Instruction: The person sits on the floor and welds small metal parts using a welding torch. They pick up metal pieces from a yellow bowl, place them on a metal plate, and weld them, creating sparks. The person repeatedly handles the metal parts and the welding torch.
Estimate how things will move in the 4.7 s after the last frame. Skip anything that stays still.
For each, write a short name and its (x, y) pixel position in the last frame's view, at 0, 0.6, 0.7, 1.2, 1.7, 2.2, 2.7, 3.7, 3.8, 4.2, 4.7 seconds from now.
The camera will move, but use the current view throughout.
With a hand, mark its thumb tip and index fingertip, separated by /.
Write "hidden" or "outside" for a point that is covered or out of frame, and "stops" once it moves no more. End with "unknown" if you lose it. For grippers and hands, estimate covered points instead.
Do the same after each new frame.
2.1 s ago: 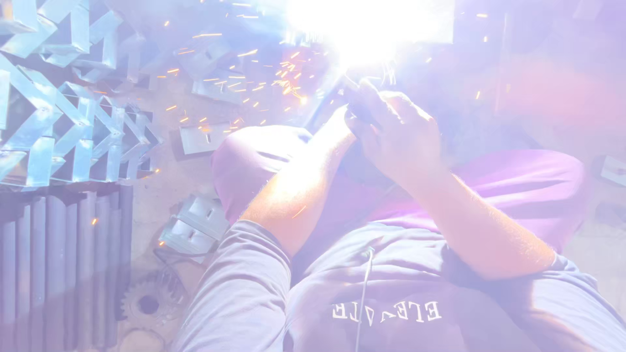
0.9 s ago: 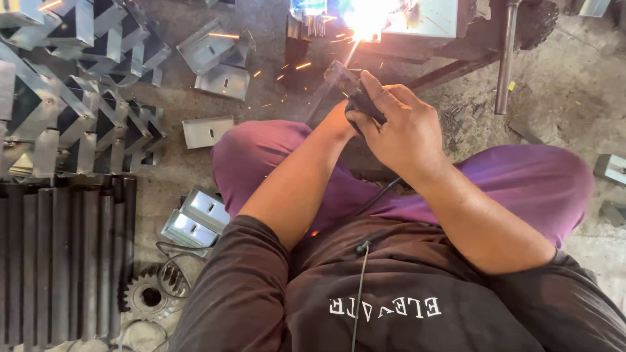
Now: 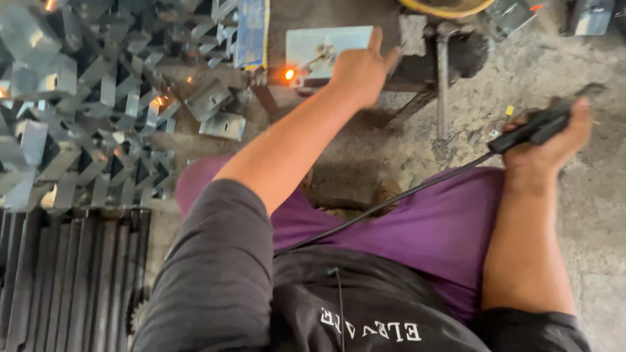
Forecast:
black welding electrode holder with cable: (536, 127) (547, 132) (540, 137) (534, 130) (525, 122) (496, 98) (445, 53) (457, 57) (445, 71) (394, 110) (385, 108)
galvanized metal box: (328, 57) (366, 32) (349, 37) (332, 26) (338, 50) (343, 45) stops
small metal tab with hole: hidden hidden hidden hidden hidden hidden (335, 103) (323, 76) (312, 73) (300, 75) (299, 79)
left hand: (363, 96)/(393, 50) (347, 12)/outside outside/(288, 21) (313, 81)/(280, 1) (303, 90)/(306, 14) (338, 140)/(343, 122) (339, 117)/(340, 115) (322, 91)/(324, 95) (316, 88)/(319, 96) stops
right hand: (586, 107)/(552, 107) (584, 112)/(554, 118) (578, 113)/(550, 117) (563, 110)/(545, 113) (540, 103)/(536, 103) (476, 97)/(501, 81) (414, 69)/(452, 32) (422, 69)/(458, 36) (412, 84)/(442, 52) (371, 122)/(400, 80) (363, 127)/(388, 86)

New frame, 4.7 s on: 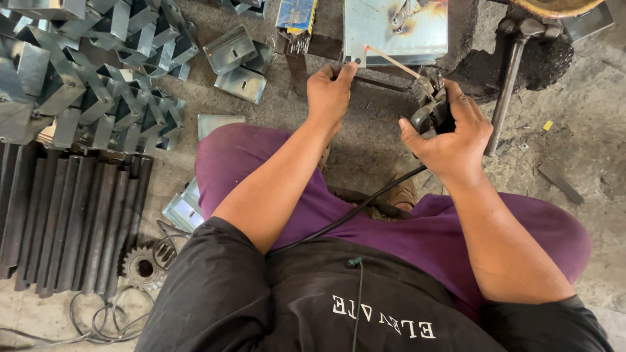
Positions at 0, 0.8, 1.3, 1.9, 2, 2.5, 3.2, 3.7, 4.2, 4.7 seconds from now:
black welding electrode holder with cable: (435, 106) (438, 101) (435, 103) (459, 90) (428, 112) (364, 124) (357, 117) (363, 115) (358, 110) (592, 178)
left hand: (352, 64)/(352, 77) (355, 59)/(350, 67) (353, 63)/(352, 70) (353, 59)/(354, 70) (360, 67)/(356, 81) (399, 162)/(409, 148) (399, 152)/(410, 133) (397, 144)/(410, 129) (341, 129)/(350, 101) (395, 65)/(398, 64)
right hand: (405, 121)/(445, 81) (406, 118)/(439, 83) (405, 121)/(438, 85) (428, 102)/(460, 69) (402, 125)/(439, 83) (349, 142)/(360, 107) (342, 133)/(351, 100) (347, 131)/(355, 94) (349, 126)/(359, 89) outside/(609, 160)

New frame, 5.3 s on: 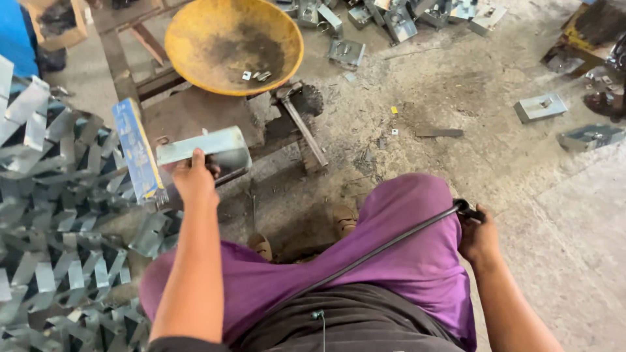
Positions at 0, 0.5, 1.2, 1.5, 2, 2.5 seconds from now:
black welding electrode holder with cable: (469, 212) (479, 237) (504, 196) (462, 138) (219, 264) (207, 333)
galvanized metal box: (203, 153) (334, 168) hidden hidden hidden hidden
left hand: (202, 151)/(207, 153) (333, 132)/(326, 132) (368, 252)/(368, 233) (350, 274)/(352, 255) (215, 238)/(230, 244) (190, 309)/(198, 318)
right hand: (481, 206)/(460, 207) (487, 231)/(465, 234) (526, 192)/(515, 191) (491, 123)/(476, 123) (253, 233)/(251, 225) (317, 201)/(316, 200)

